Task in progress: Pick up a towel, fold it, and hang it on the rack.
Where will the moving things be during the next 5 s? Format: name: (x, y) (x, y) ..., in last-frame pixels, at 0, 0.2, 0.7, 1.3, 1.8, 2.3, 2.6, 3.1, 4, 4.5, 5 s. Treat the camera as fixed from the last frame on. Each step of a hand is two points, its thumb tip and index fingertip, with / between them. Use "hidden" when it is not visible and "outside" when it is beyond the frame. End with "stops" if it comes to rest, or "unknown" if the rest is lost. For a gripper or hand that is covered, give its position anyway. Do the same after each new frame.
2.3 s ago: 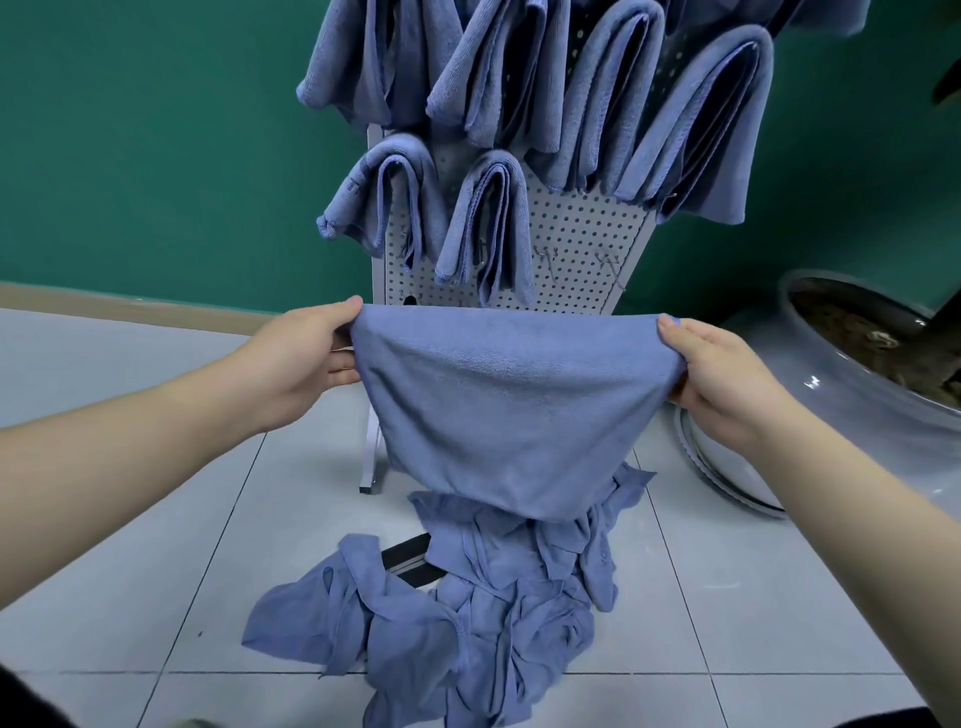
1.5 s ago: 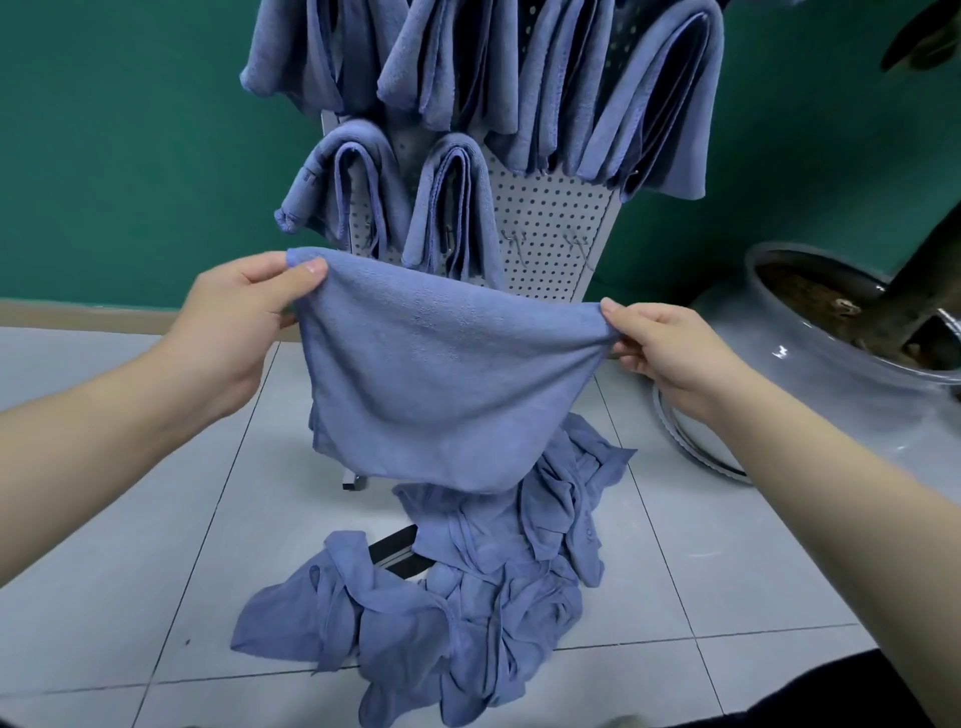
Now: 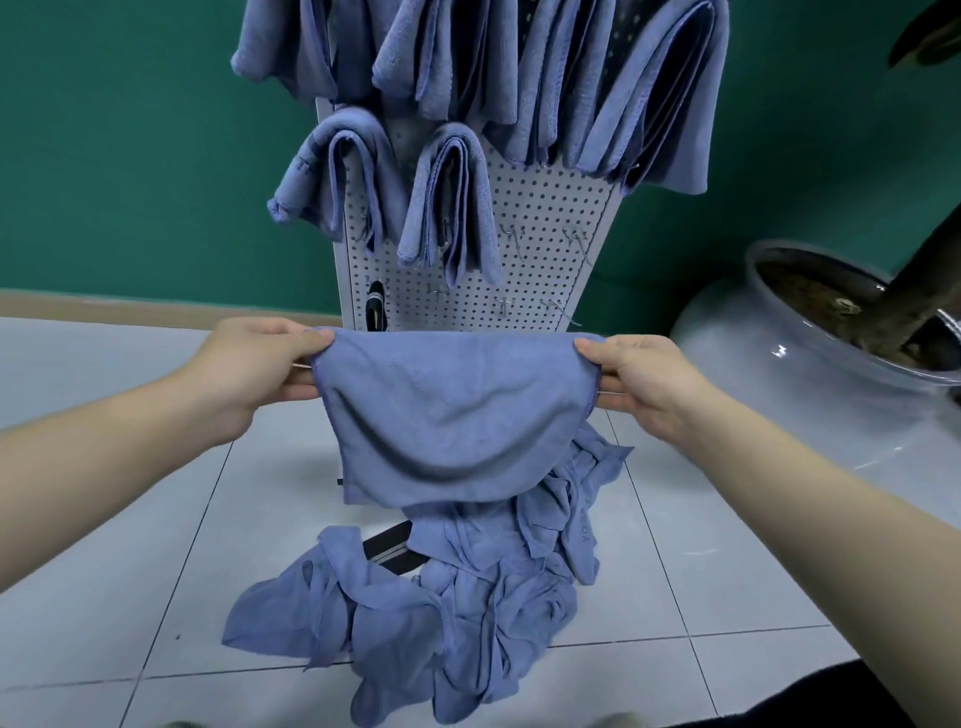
blue towel: (453, 413) (451, 419) (445, 417) (429, 479) (417, 471) (435, 461) (443, 410) (504, 432) (454, 391) (440, 441) (441, 408)
left hand: (328, 335)/(329, 343) (312, 319)/(310, 326) (361, 338)/(353, 361) (441, 395)/(452, 393) (441, 387)/(427, 369) (396, 429)/(358, 421) (424, 381)/(449, 336) (436, 405)/(365, 415) (408, 311)/(331, 272) (433, 380)/(396, 385) (437, 373)/(436, 360)
right hand: (573, 347)/(574, 360) (590, 336)/(583, 341) (534, 365)/(530, 376) (460, 400)/(438, 417) (443, 372)/(427, 392) (485, 357)/(497, 393) (529, 322)/(531, 364) (560, 309)/(565, 345) (520, 319)/(494, 337) (474, 348)/(506, 401) (459, 333)/(476, 390)

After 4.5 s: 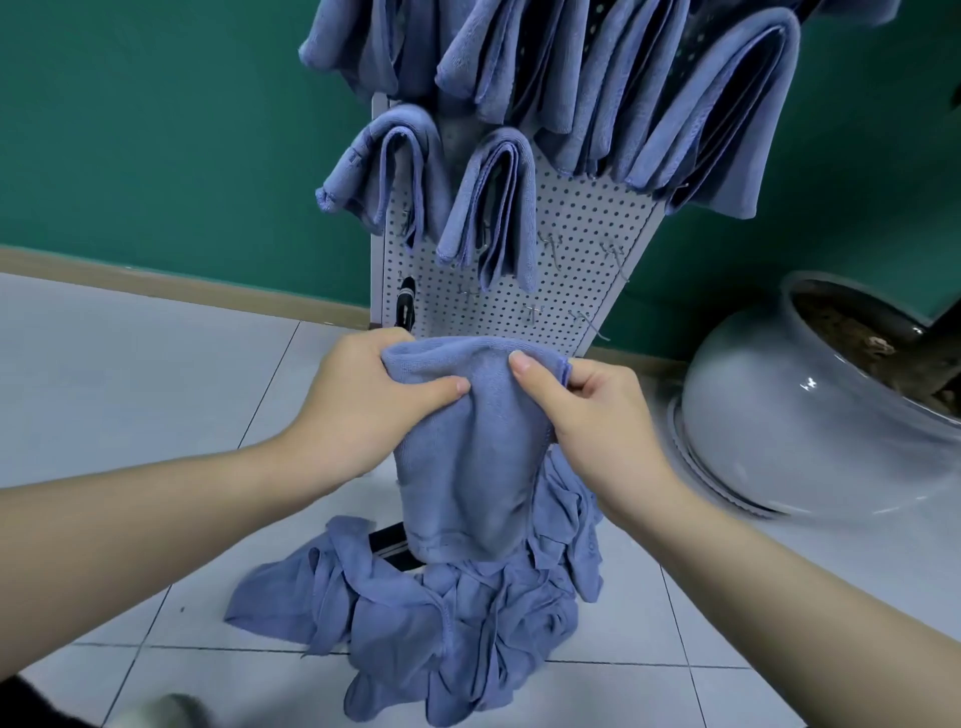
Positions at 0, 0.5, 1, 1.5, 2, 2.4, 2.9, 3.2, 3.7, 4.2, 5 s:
blue towel: (470, 443) (476, 410) (473, 405) (485, 379) (487, 351) (590, 282) (554, 343) (517, 384) (469, 374) (501, 383) (628, 167)
left hand: (469, 381)/(430, 382) (476, 375)/(476, 362) (498, 369)/(475, 350) (528, 415)/(513, 390) (515, 407)/(500, 389) (504, 434)/(496, 439) (543, 394)/(543, 361) (520, 392)/(509, 374) (505, 340)/(504, 319) (503, 339)/(483, 288) (589, 166)/(618, 143)
right hand: (514, 353)/(538, 409) (505, 337)/(509, 395) (511, 335)/(490, 396) (533, 287)/(503, 271) (512, 286)/(490, 280) (670, 180)/(642, 163) (611, 265)/(578, 256) (607, 308)/(593, 313) (510, 396)/(528, 280) (557, 352)/(526, 305) (659, 186)/(636, 144)

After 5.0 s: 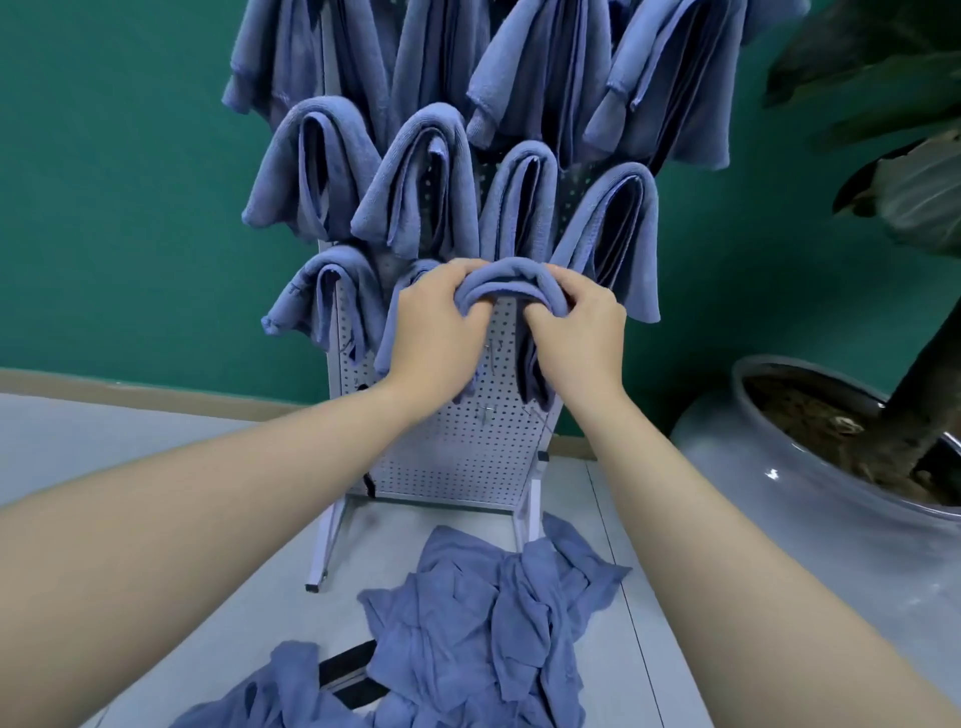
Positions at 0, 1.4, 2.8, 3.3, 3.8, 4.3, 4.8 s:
blue towel: (510, 293) (477, 337) stops
blue towel: (451, 600) (451, 600) (417, 483) (383, 479) (326, 568) (372, 538) (354, 563)
left hand: (476, 294)/(500, 274) (401, 533)/(414, 517) (408, 429)/(386, 445) (384, 429)/(369, 455) (382, 449)/(391, 416) (380, 506)/(404, 481) (357, 548)/(415, 483)
right hand: (543, 307)/(517, 274) (469, 461)/(468, 438) (458, 411)/(448, 417) (457, 362)/(436, 371) (383, 433)/(395, 471) (396, 440)/(430, 473) (379, 501)/(414, 516)

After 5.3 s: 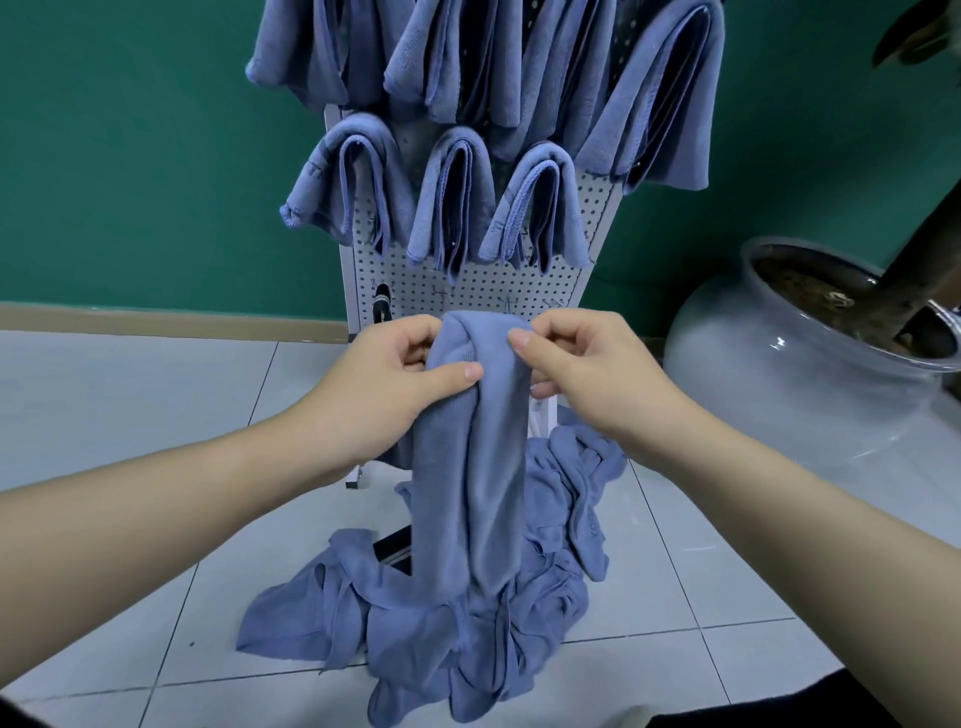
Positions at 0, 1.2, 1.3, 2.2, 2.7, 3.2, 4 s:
blue towel: (470, 443) (482, 401) (485, 387) (488, 387) (489, 373) (484, 366) (492, 327)
left hand: (471, 369)/(478, 356) (340, 299)/(339, 314) (343, 303)/(336, 326) (387, 321)/(403, 304) (358, 265)/(374, 293) (358, 273)/(371, 274) (334, 212)/(363, 221)
right hand: (515, 334)/(528, 370) (615, 277)/(600, 284) (626, 270)/(609, 281) (621, 321)/(600, 292) (634, 278)/(621, 317) (635, 298)/(630, 303) (666, 234)/(646, 243)

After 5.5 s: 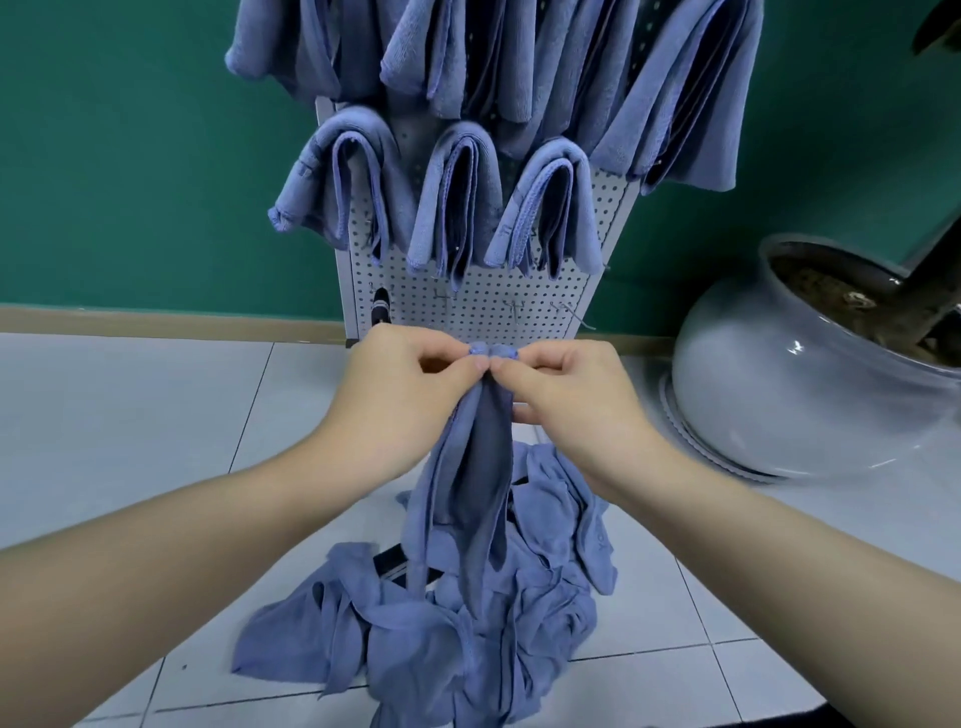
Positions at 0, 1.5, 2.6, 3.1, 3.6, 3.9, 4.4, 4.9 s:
blue towel: (468, 465) (484, 423) (505, 423) (465, 410) (483, 403) (525, 375) (506, 424) (521, 367)
left hand: (479, 355)/(491, 370) (456, 372)/(455, 351) (494, 362)/(491, 344) (453, 333)/(449, 307) (485, 337)/(481, 336) (519, 367)/(547, 334) (519, 368)/(480, 348) (537, 417)/(531, 400)
right hand: (493, 359)/(493, 388) (575, 340)/(559, 372) (563, 312)/(538, 330) (513, 324)/(516, 370) (524, 310)/(526, 371) (538, 308)/(554, 376) (505, 346)/(525, 386) (535, 283)/(520, 267)

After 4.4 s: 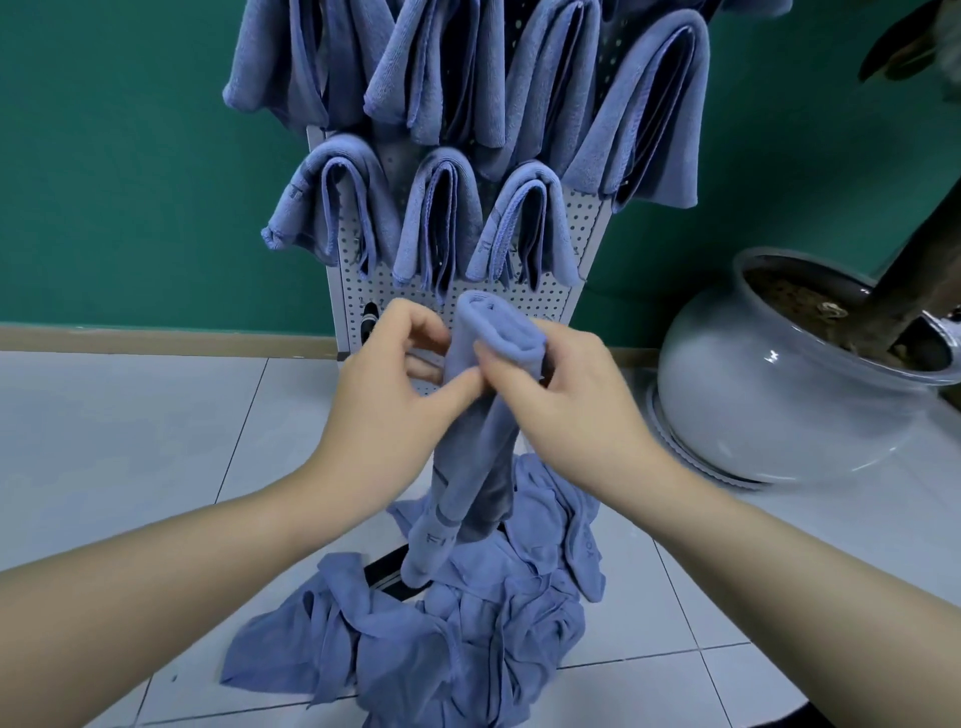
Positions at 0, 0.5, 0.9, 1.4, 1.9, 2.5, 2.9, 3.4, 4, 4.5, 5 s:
blue towel: (478, 420) (491, 368) (540, 319) (576, 307) (490, 391) (436, 392) (486, 400) (620, 288) (676, 165) (631, 179) (613, 208)
left hand: (490, 369)/(454, 351) (509, 415)/(504, 400) (519, 463)/(526, 450) (514, 478)/(507, 380) (501, 414)/(495, 392) (444, 348)/(467, 333) (474, 376)/(453, 325) (609, 293)/(613, 260) (642, 153)/(655, 160) (601, 172)/(604, 191) (596, 210)/(605, 229)
right hand: (475, 348)/(494, 385) (498, 290)/(486, 276) (555, 207)/(529, 222) (604, 218)/(579, 226) (585, 292)/(582, 303) (488, 386)/(495, 276) (535, 356)/(499, 319) (629, 275)/(631, 247) (694, 177)/(693, 142) (655, 187)/(637, 163) (623, 213)/(609, 212)

